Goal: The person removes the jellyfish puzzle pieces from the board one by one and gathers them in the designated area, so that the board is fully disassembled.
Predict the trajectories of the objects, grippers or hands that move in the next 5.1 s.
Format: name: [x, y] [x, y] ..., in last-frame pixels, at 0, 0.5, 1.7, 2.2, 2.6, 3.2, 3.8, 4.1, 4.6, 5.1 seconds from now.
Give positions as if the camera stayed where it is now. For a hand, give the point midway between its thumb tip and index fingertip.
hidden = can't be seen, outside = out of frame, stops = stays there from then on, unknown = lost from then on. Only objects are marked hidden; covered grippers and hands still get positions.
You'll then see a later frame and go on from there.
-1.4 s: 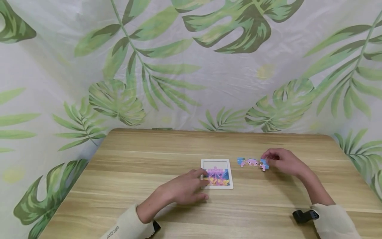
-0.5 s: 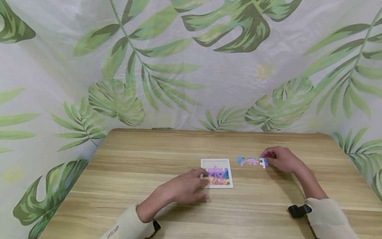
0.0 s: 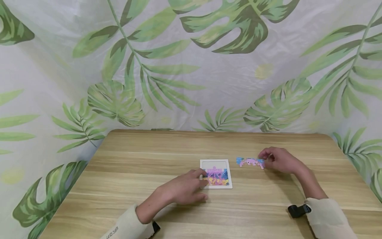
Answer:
left hand: [201, 190] [200, 190] [198, 189] [196, 190] [194, 193] [195, 198] stops
right hand: [253, 160] [254, 160] [251, 161] [245, 160] [228, 162] [207, 167] [199, 171] stops

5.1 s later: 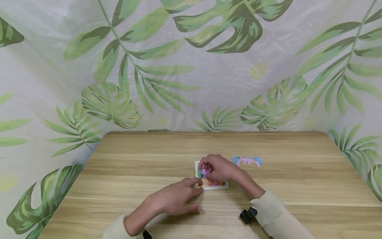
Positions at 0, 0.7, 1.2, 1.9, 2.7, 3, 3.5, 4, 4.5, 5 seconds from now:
green and purple edge puzzle piece: [202, 173] [205, 171] [223, 169] [239, 169] [240, 170] [240, 170] [239, 169] [239, 169] hidden hidden
right hand: [197, 172] [200, 167] [217, 164] [232, 166] [232, 167] [233, 168] [233, 166] [232, 166] [224, 166] [212, 168]

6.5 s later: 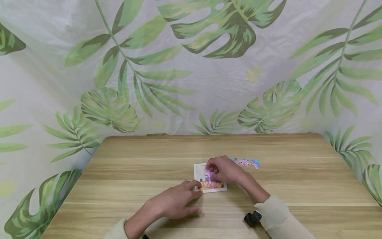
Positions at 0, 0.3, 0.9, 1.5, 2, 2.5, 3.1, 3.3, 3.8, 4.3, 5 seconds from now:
pink and purple center puzzle piece: [209, 175] [210, 176] [209, 175] [210, 175] [211, 176] [214, 176] [215, 176] [216, 176] [226, 176] [237, 174] [250, 172]
right hand: [203, 173] [203, 173] [205, 172] [204, 174] [205, 176] [206, 177] [208, 175] [210, 172] [219, 170] [229, 169] [242, 167]

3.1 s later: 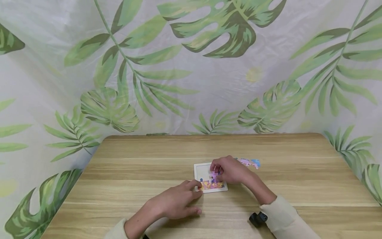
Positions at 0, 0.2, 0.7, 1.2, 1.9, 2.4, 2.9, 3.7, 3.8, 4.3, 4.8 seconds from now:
pink and purple center puzzle piece: [215, 175] [216, 175] [226, 175] [237, 174] [250, 171] [248, 172] [248, 173] [246, 171] [246, 171] [245, 171] hidden
right hand: [208, 175] [209, 172] [218, 170] [229, 169] [242, 167] [241, 168] [242, 171] [240, 169] [240, 169] [239, 169] [225, 170]

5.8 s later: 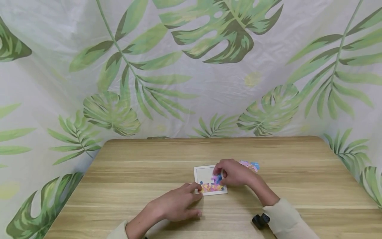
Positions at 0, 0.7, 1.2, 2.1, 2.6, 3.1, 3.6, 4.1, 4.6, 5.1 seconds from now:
dark blue and pink edge puzzle piece: [217, 179] [217, 178] [217, 177] [224, 176] [236, 176] [248, 175] [258, 176] [257, 175] stops
right hand: [211, 179] [211, 178] [210, 179] [216, 172] [227, 171] [239, 171] [249, 172] stops

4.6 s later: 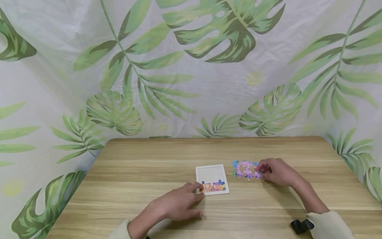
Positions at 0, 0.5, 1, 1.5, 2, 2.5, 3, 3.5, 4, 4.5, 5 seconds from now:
left hand: [197, 205] [197, 205] [197, 204] [195, 204] [193, 205] [191, 205] [192, 204] [189, 205] stops
right hand: [251, 174] [251, 173] [244, 173] [219, 176] [203, 183] [200, 184] [199, 185] [198, 183] [198, 184] [198, 182] [200, 181]

